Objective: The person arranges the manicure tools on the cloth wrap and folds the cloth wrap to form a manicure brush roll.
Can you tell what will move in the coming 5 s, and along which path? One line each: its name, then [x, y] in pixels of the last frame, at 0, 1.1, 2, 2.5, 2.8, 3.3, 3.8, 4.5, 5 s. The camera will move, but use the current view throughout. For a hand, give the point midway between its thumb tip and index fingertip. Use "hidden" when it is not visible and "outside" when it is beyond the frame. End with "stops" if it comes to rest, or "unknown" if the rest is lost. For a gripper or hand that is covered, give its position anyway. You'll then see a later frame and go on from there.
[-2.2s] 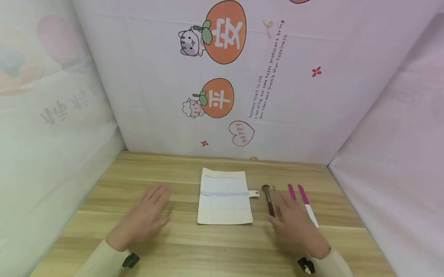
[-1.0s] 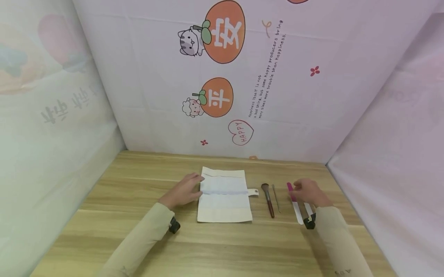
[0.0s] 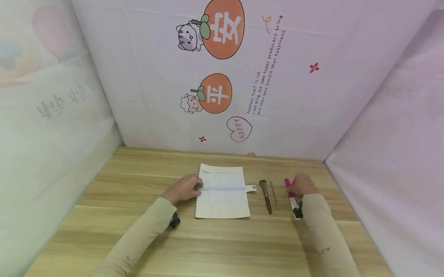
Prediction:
pink and white nail file: [292, 199] [266, 180] [219, 164] [211, 163] [207, 168] [206, 177] [204, 184] [204, 188] [204, 189]
right hand: [294, 192] [267, 170] [223, 155] [217, 153] [214, 159] [213, 168] [213, 176] [213, 176] [212, 172]

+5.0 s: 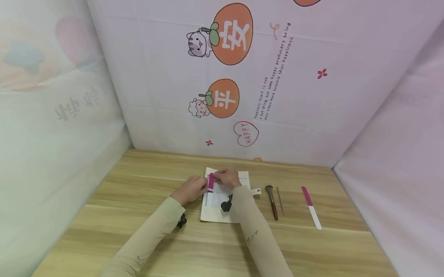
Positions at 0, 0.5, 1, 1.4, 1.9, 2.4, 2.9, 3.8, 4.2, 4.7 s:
pink and white nail file: [312, 208] [312, 208] [312, 208] [312, 208] [312, 208] [311, 207] [312, 208] [307, 201] [289, 188] [256, 177]
left hand: [210, 189] [211, 189] [211, 190] [215, 191] [220, 193] [221, 194] [222, 193] [219, 192] stops
right hand: [218, 175] [219, 178] [224, 176] [252, 178] [296, 190] [314, 199] [313, 201] [308, 194] [290, 180] [257, 168]

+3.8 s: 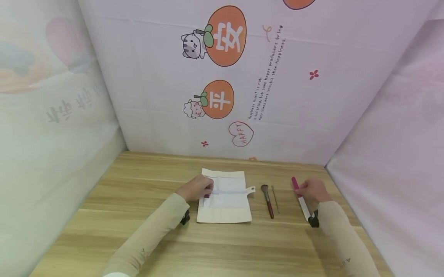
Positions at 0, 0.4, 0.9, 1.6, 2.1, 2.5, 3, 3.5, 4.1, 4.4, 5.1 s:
pink and white nail file: [301, 199] [283, 186] [252, 176] [223, 165] [218, 166] [215, 176] [215, 188] [215, 191] [215, 192] [215, 194] [215, 200]
right hand: [302, 192] [284, 179] [253, 168] [226, 158] [223, 159] [220, 169] [221, 181] [220, 181] [221, 179] [222, 180] [240, 180]

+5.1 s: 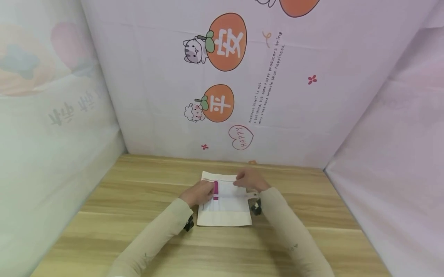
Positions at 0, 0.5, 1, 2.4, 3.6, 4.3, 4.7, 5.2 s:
brown-handled brush: [268, 201] [268, 201] [267, 206] [252, 183] [227, 179] [225, 194] stops
left hand: [216, 195] [222, 195] stops
right hand: [240, 183] [270, 189] [271, 197] [253, 175] [230, 172] [230, 186] [231, 187] [228, 182]

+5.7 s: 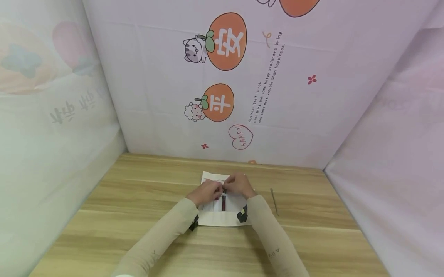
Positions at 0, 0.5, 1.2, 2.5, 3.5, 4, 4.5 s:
thin metal cuticle pusher: [274, 202] [274, 202] [274, 202] hidden [266, 192] [254, 176] [236, 172]
left hand: [225, 193] [226, 194] [230, 195] [234, 197] [232, 195] stops
right hand: [228, 185] [228, 189] [263, 185] [278, 190] [269, 179] [259, 163] [242, 158]

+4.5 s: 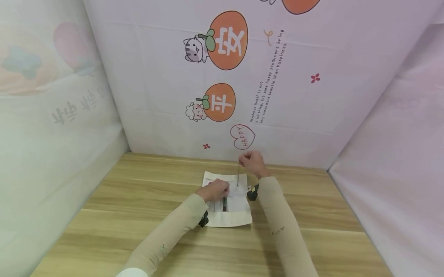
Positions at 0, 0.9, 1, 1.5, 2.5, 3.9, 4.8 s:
thin metal cuticle pusher: [238, 172] [230, 183] [230, 186] [231, 197] [232, 202] [233, 198] [233, 198]
left hand: [231, 194] [230, 194] [230, 194] [231, 195] [233, 195] [211, 173] [205, 176]
right hand: [244, 158] [238, 173] [238, 176] [240, 185] [243, 191] [254, 223] [256, 214]

